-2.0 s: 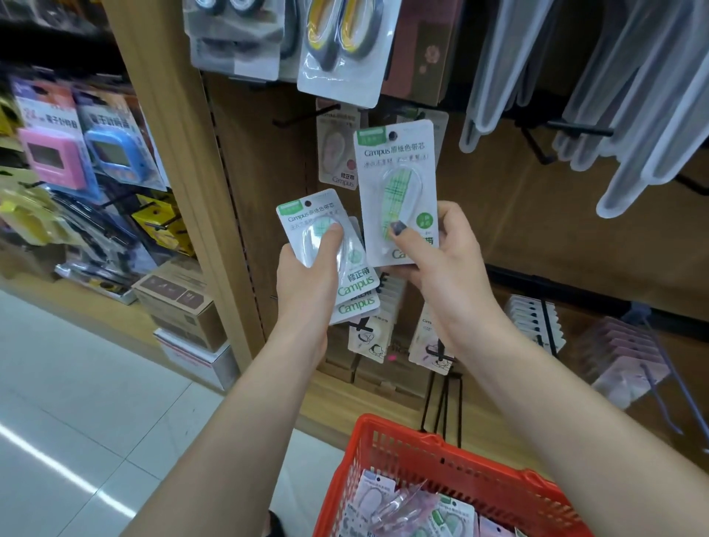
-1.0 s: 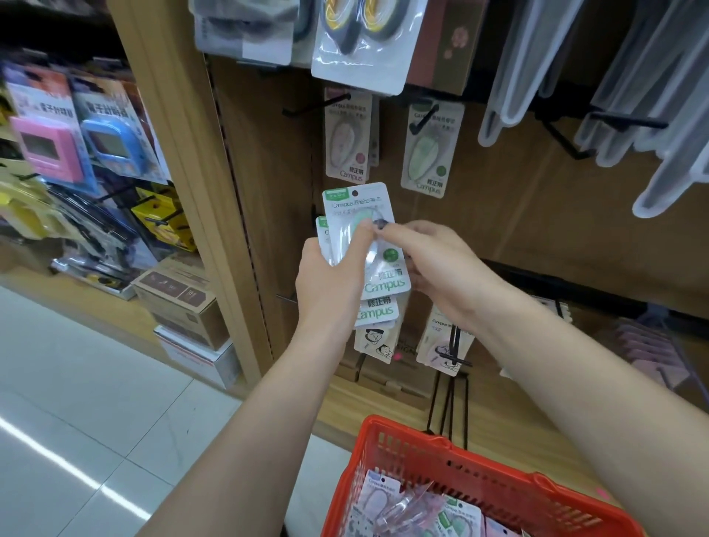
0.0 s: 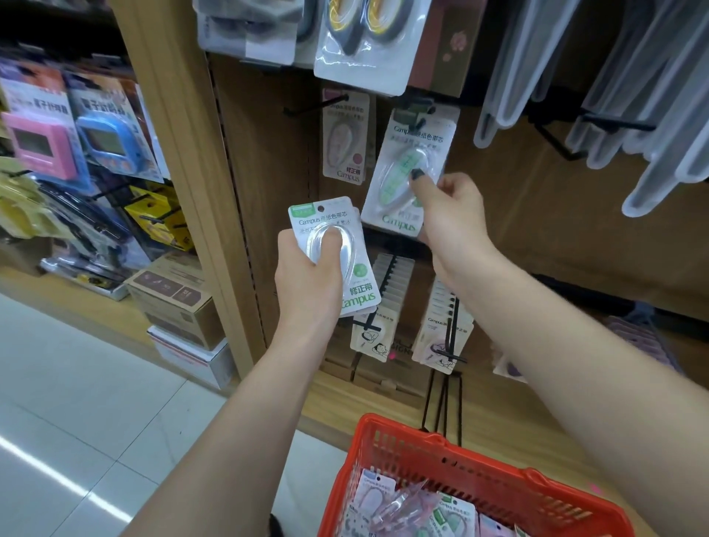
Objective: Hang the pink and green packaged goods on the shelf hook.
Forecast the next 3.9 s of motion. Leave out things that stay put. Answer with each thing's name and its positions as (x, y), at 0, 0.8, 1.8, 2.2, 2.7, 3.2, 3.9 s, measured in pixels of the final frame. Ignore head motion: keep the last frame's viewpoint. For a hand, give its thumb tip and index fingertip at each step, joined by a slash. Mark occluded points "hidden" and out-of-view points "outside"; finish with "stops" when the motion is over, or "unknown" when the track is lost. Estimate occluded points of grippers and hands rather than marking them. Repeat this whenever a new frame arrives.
green Campus correction tape pack: (405, 175) (429, 148) stops
green Campus correction tape pack: (335, 258) (375, 252) (418, 202) (418, 198) (413, 197) (417, 210) (411, 191)
blue Campus correction tape pack: hidden (413, 245) (556, 229) (553, 228) (537, 204) (532, 199) (530, 199)
left hand: (327, 229)/(323, 233) (368, 219)/(368, 215) (414, 171)/(400, 178) (409, 165)/(402, 165) (405, 169)/(401, 169) (411, 183)/(403, 178) (401, 158)/(395, 163)
right hand: (412, 172)/(419, 187) (410, 260)/(392, 268) (564, 231)/(554, 215) (571, 215)/(560, 217) (547, 196)/(541, 207) (538, 196)/(527, 204) (536, 197)/(525, 200)

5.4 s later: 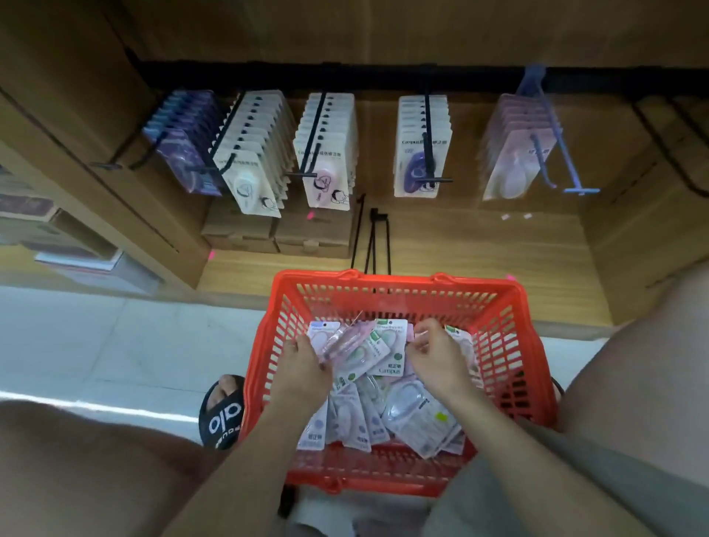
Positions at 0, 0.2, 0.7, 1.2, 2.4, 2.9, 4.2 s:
pink and yellow correction tape pack: hidden hidden (341, 397) (336, 407) (356, 407) (353, 412) (362, 420)
pink and white Campus correction tape pack: hidden hidden hidden (409, 404) (391, 416) (397, 412) (396, 416)
left hand: (324, 361)/(307, 344) (323, 389)/(288, 363) (331, 375)/(327, 363) (326, 381)/(322, 373) (362, 407)/(342, 377) (358, 400)/(331, 388) (374, 402)/(362, 404)
right hand: (409, 345)/(413, 335) (417, 399)/(426, 368) (452, 405)/(459, 383) (423, 388)/(409, 387) (411, 418)/(410, 414) (404, 410)/(399, 405) (391, 420)/(382, 401)

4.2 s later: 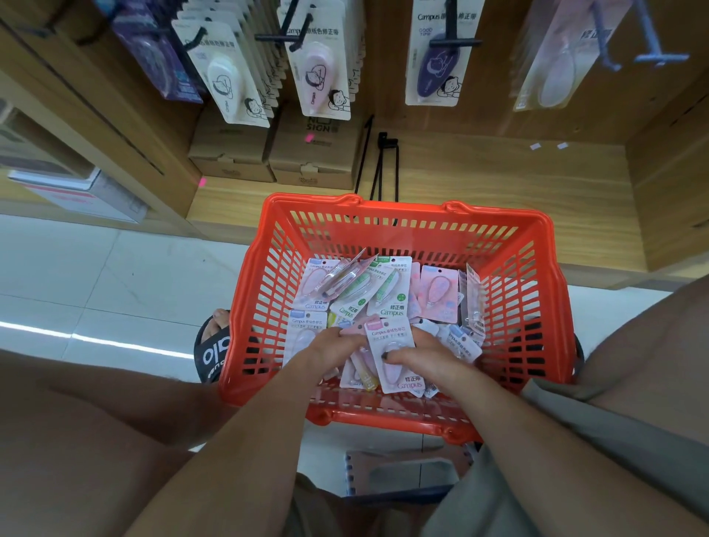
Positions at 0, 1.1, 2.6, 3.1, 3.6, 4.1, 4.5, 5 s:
pink and yellow correction tape pack: (358, 358) (337, 350) (358, 342) (359, 338) (362, 331) (366, 324) (370, 300) (384, 238)
pink and white Campus correction tape pack: (394, 354) (372, 340) (389, 334) (390, 337) (395, 331) (399, 329) (408, 303) (433, 236)
blue Campus correction tape pack: (302, 335) (302, 335) (302, 335) (327, 341) (326, 339) (330, 341) (343, 299) hidden
left hand: (372, 339)/(360, 342) (358, 328)/(356, 318) (343, 309)/(345, 325) (337, 352)/(293, 323) (340, 349)/(299, 316) (336, 335)/(306, 320) (357, 298)/(337, 287) (436, 183)/(425, 189)
right hand: (389, 358)/(380, 339) (360, 328)/(360, 317) (379, 320)/(371, 307) (381, 322)/(375, 307) (389, 318)/(382, 302) (392, 313)/(387, 297) (402, 287)/(386, 275) (423, 211)/(407, 191)

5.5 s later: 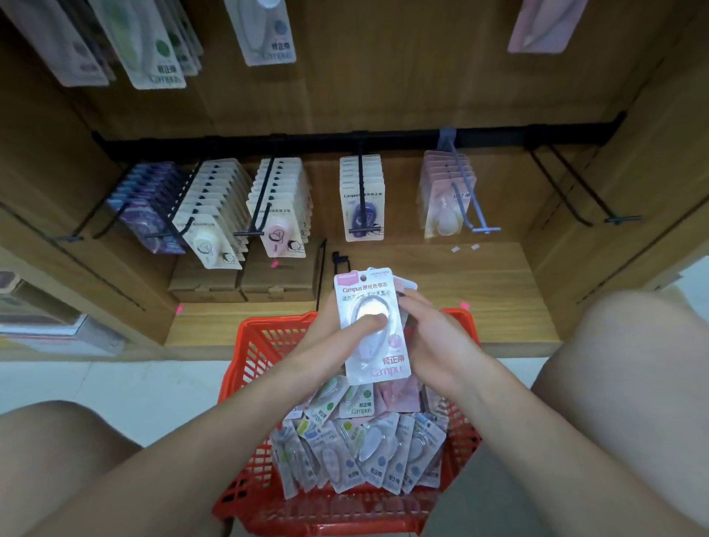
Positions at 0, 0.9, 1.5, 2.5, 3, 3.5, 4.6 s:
pink and yellow correction tape pack: (407, 304) (438, 312) (456, 295) (454, 225) (450, 210) stops
pink and white Campus correction tape pack: (372, 326) (390, 324) (385, 299) (384, 285) (380, 284) (388, 305) (371, 302)
blue Campus correction tape pack: hidden hidden (420, 289) (424, 281) (419, 274) (424, 293) (420, 296)
blue Campus correction tape pack: hidden hidden hidden hidden hidden (368, 254) (405, 248)
left hand: (381, 315)/(376, 283) (401, 316)/(404, 306) (393, 299)/(398, 284) (393, 284)/(396, 266) (389, 285)/(392, 268) (400, 309)/(404, 269) (382, 301)/(363, 263)
right hand: (390, 301)/(373, 290) (458, 294)/(447, 303) (459, 287)/(456, 272) (459, 224)/(464, 225) (446, 257)/(445, 260) (420, 294)/(410, 290) (411, 289)/(398, 285)

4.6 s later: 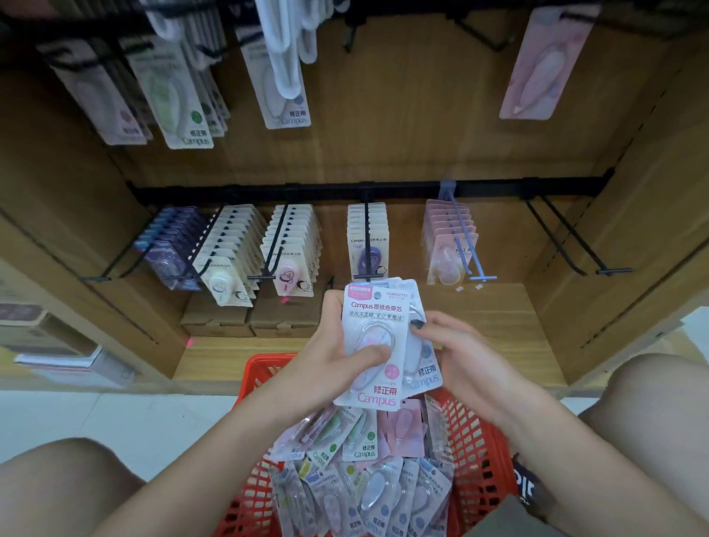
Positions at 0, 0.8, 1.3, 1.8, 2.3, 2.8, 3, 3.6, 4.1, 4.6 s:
pink and white Campus correction tape pack: (373, 347) (204, 244) (169, 207) (156, 185) (118, 172) (108, 172) (119, 169) (97, 177) (11, 160) outside
blue Campus correction tape pack: (419, 343) (228, 228) (152, 212) (155, 169) (136, 104) (224, 79) (229, 74) (48, 15) stops
blue Campus correction tape pack: (405, 295) (244, 219) (190, 203) (187, 186) (172, 173) (164, 175) (173, 175) (157, 182) (182, 136) (204, 135)
left hand: (383, 346)/(366, 309) (213, 221)/(211, 193) (215, 193)/(217, 183) (192, 168)/(205, 168) (160, 155)/(169, 154) (151, 156)/(162, 159) (162, 160)/(172, 161) (148, 164)/(131, 150) (33, 170)/outside outside
right hand: (412, 333)/(400, 329) (307, 223)/(306, 224) (259, 216)/(263, 224) (260, 182)/(261, 186) (234, 115)/(238, 114) (262, 75)/(286, 93) (259, 71)/(292, 102) (178, 190)/(196, 179) (205, 158)/(214, 135) (232, 145)/(231, 117)

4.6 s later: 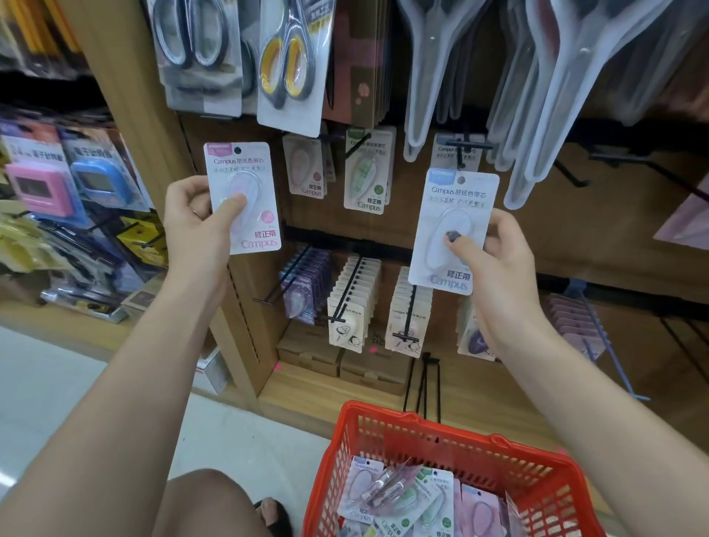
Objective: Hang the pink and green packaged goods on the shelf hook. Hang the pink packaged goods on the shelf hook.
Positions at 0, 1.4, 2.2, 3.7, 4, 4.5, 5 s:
pink and white Campus correction tape pack: (243, 198) (286, 175) (298, 167) stops
blue Campus correction tape pack: (453, 231) (452, 182) stops
bunch of pink correction tape packs: (390, 487) (390, 487) (390, 487) (405, 496) (407, 501) (399, 497) (399, 500)
bunch of green correction tape packs: (408, 506) (408, 506) (408, 506) (439, 503) (441, 505) (444, 515) (454, 516)
left hand: (239, 192)/(214, 185) (283, 168)/(255, 158) (325, 242)/(308, 227) (403, 507)/(393, 494) (416, 512)/(391, 501) (418, 502)/(390, 491) (415, 502)/(411, 496)
right hand: (453, 236)/(461, 215) (450, 177)/(465, 186) (467, 278)/(479, 265) (425, 508)/(436, 519) outside/(443, 519) outside/(453, 534) outside/(462, 532)

